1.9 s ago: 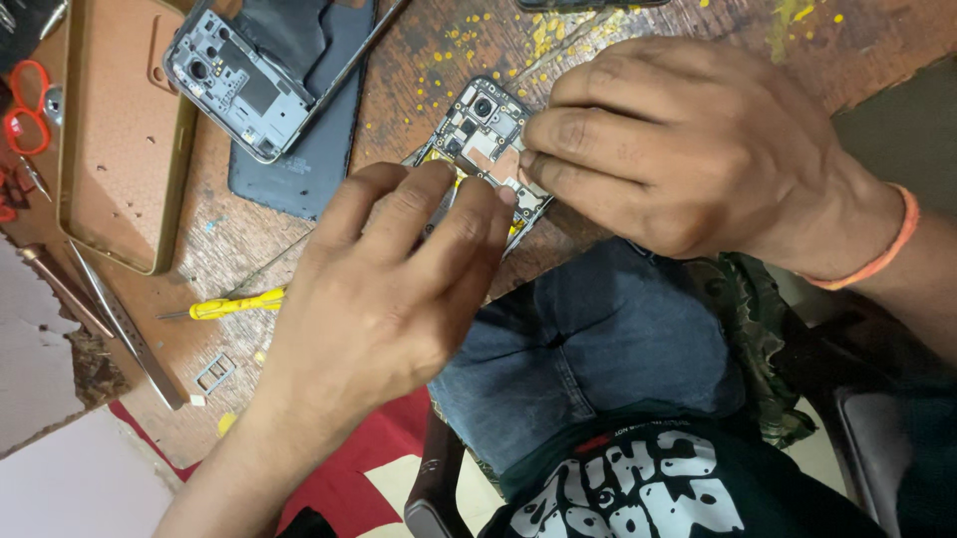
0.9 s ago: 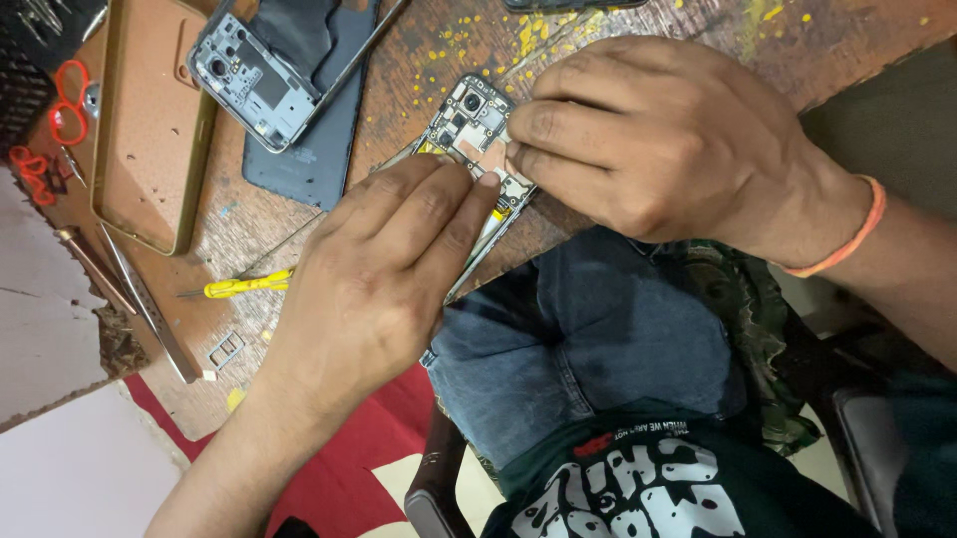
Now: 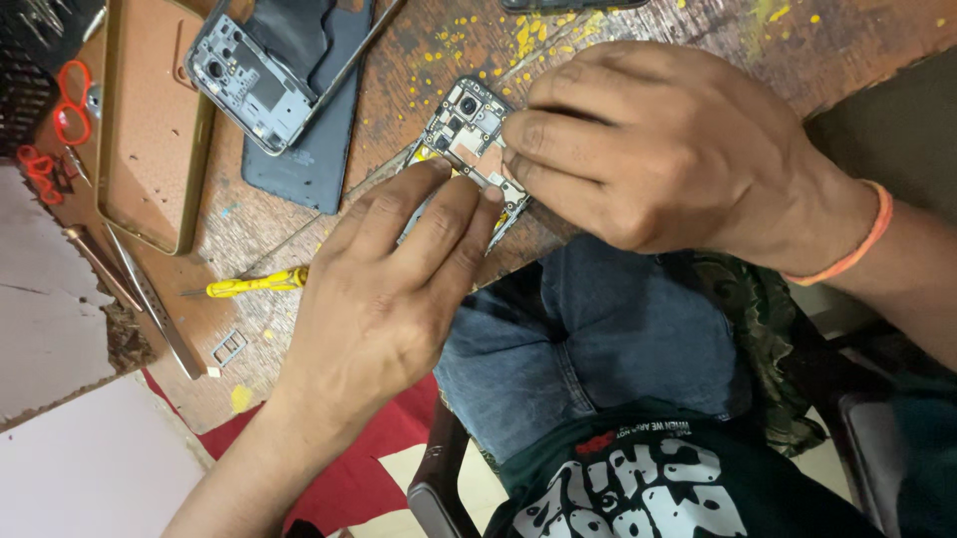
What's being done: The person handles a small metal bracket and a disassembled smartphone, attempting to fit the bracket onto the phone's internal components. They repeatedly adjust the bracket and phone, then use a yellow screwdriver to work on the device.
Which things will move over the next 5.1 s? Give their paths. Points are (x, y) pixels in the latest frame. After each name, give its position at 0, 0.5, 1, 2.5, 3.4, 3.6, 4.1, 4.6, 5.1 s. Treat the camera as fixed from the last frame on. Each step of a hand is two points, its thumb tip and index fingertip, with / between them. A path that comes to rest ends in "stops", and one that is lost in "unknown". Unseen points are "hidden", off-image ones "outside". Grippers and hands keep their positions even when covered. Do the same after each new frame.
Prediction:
opened smartphone with exposed battery and circuit board: (440, 197) (440, 197) (440, 197) (440, 197) (541, 392) (567, 422) (623, 491) outside (612, 537)
left hand: (469, 267)/(486, 192) (435, 264)/(483, 187) (407, 264)/(437, 187) (459, 328)/(333, 217) (511, 525)/(436, 399) outside/(481, 449) outside outside outside
right hand: (549, 167)/(519, 135) (546, 171)/(522, 141) (536, 176)/(514, 161) (648, 283)/(640, 240) (621, 521)/(550, 328) outside/(595, 416) outside outside outside

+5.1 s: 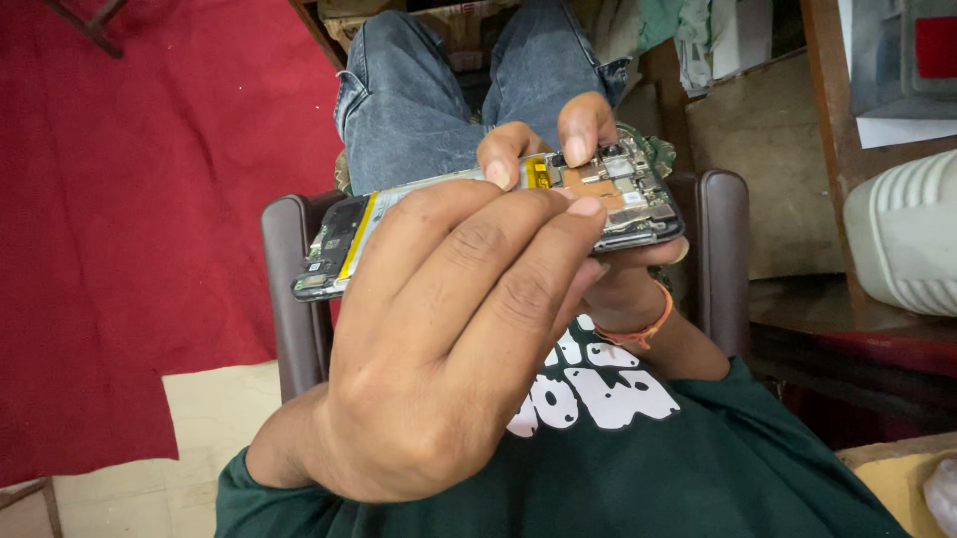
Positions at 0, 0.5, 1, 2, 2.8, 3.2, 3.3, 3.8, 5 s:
opened smartphone with exposed battery and circuit board: (486, 217) (492, 226) (491, 240) (507, 242) (501, 239) (509, 237) (505, 236) (495, 233) (507, 232)
left hand: (573, 264)/(580, 203) (582, 261)/(600, 191) (548, 274)/(598, 219) (575, 313)/(625, 255) (549, 296)/(598, 247) (574, 313)/(609, 255) (574, 317)/(606, 257) (564, 310)/(611, 270) (583, 304)/(601, 251)
right hand: (674, 261)/(574, 157) (636, 248)/(568, 161) (588, 229)/(560, 176) (589, 249)/(565, 183) (578, 257)/(554, 183) (582, 261)/(557, 185) (584, 264)/(559, 192) (573, 254)/(560, 180) (573, 239)/(565, 177)

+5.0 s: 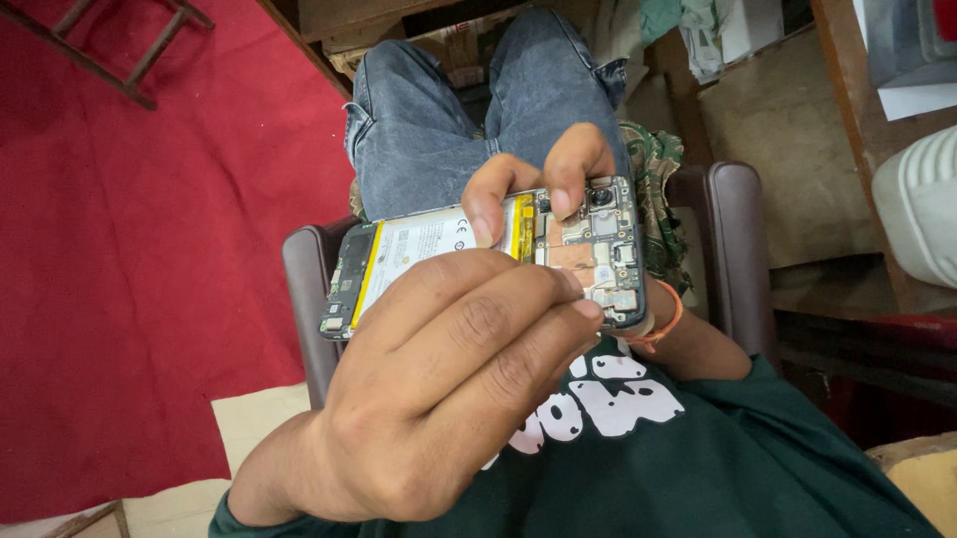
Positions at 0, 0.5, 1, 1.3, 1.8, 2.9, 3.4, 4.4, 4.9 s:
left hand: (565, 341)/(575, 292) (548, 340)/(567, 287) (540, 330)/(557, 291) (550, 327)/(558, 295) (621, 248)/(684, 197) (551, 343)/(558, 308) (536, 345)/(553, 314) (571, 292)/(645, 277) (572, 344)/(585, 308)
right hand: (564, 260)/(554, 192) (566, 285)/(550, 200) (593, 277)/(545, 202) (553, 258)/(535, 208) (547, 259)/(537, 207) (581, 282)/(542, 207) (554, 271)/(541, 215) (543, 271)/(536, 209) (573, 274)/(566, 205)

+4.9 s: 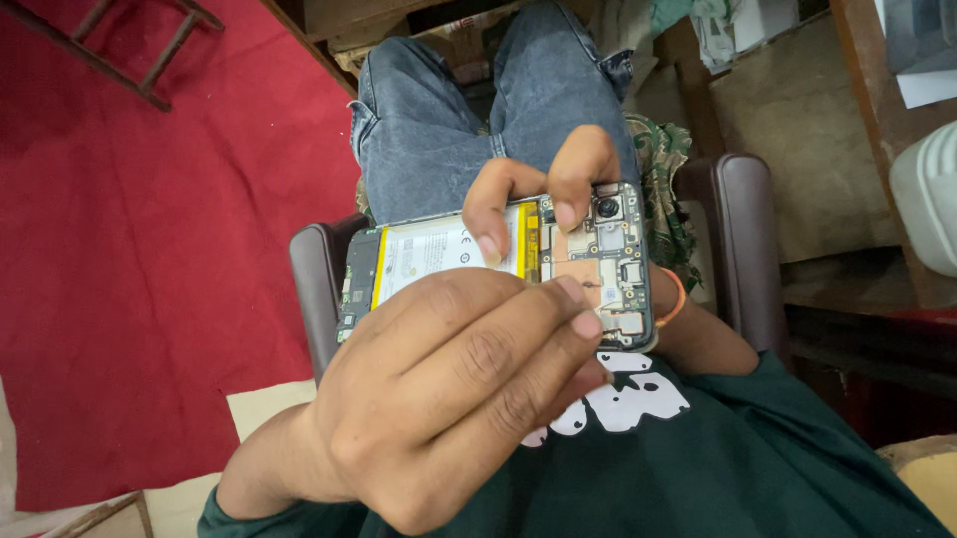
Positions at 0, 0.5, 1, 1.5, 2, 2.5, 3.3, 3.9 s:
opened smartphone with exposed battery and circuit board: (493, 273) (485, 262) (516, 243) (509, 233) (508, 208) (484, 193) (473, 176) (556, 125)
left hand: (566, 343)/(577, 306) (540, 350)/(559, 301) (550, 344)/(526, 285) (541, 285)/(533, 243) (500, 255)/(485, 212) (393, 247)/(414, 215) (413, 175)/(403, 141) (498, 296)/(491, 271)
right hand: (568, 275)/(560, 208) (552, 285)/(558, 204) (613, 248)/(578, 177) (669, 261)/(575, 164) (662, 247)/(584, 156) (775, 108)/(547, 87) (518, 178)/(476, 167) (591, 163)/(544, 115)

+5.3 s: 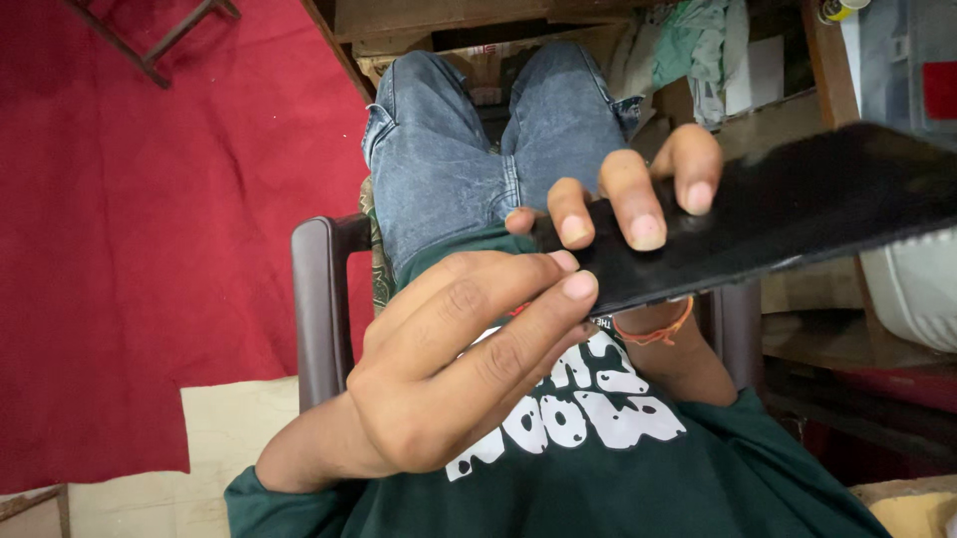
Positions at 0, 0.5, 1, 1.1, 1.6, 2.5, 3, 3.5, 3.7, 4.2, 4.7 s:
opened smartphone with exposed battery and circuit board: (748, 220) (747, 239) (751, 247) (749, 248) (742, 239) (631, 113) (631, 104) (568, 105) (566, 55) outside outside
left hand: (585, 320)/(583, 275) (559, 302)/(572, 259) (553, 295)/(563, 251) (551, 291)/(558, 250) (540, 279)/(547, 236) (494, 210)/(482, 163) (490, 177)/(496, 141) (448, 79)/(462, 80) outside outside outside
right hand: (720, 231)/(696, 211) (713, 249)/(698, 224) (707, 241)/(697, 227) (707, 241)/(697, 227) (697, 232)/(683, 217) (626, 171)/(595, 144) (618, 153)/(598, 122) (762, 81)/(597, 67) (740, 11)/(588, 38) outside outside

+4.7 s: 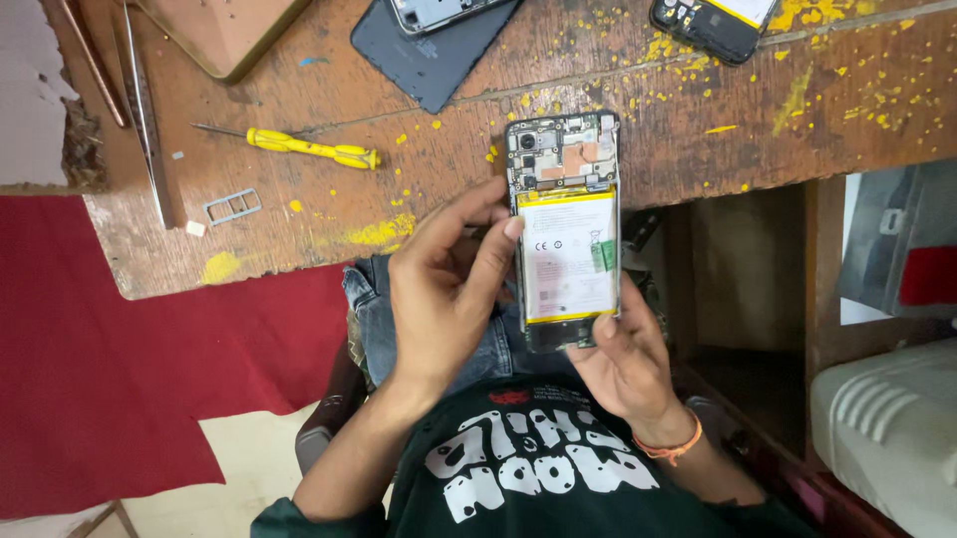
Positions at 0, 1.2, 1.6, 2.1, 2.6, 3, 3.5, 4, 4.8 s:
opened smartphone with exposed battery and circuit board: (567, 232) (580, 196) (582, 191) (589, 179) (625, 155) (636, 156) (627, 148) (616, 158) (590, 179)
left hand: (511, 235)/(503, 189) (617, 232)/(599, 129) (632, 245)/(604, 128) (646, 258)/(633, 129) (651, 243)/(638, 125) (677, 239)/(654, 105) (657, 244)/(641, 111) (646, 235)/(615, 86) (630, 243)/(601, 47)
right hand: (612, 323)/(583, 257) (525, 334)/(533, 286) (513, 332)/(527, 294) (497, 321)/(524, 299) (664, 222)/(696, 139) (652, 224)/(670, 118) (649, 230)/(660, 127) (635, 244)/(662, 130) (634, 239)/(647, 80)

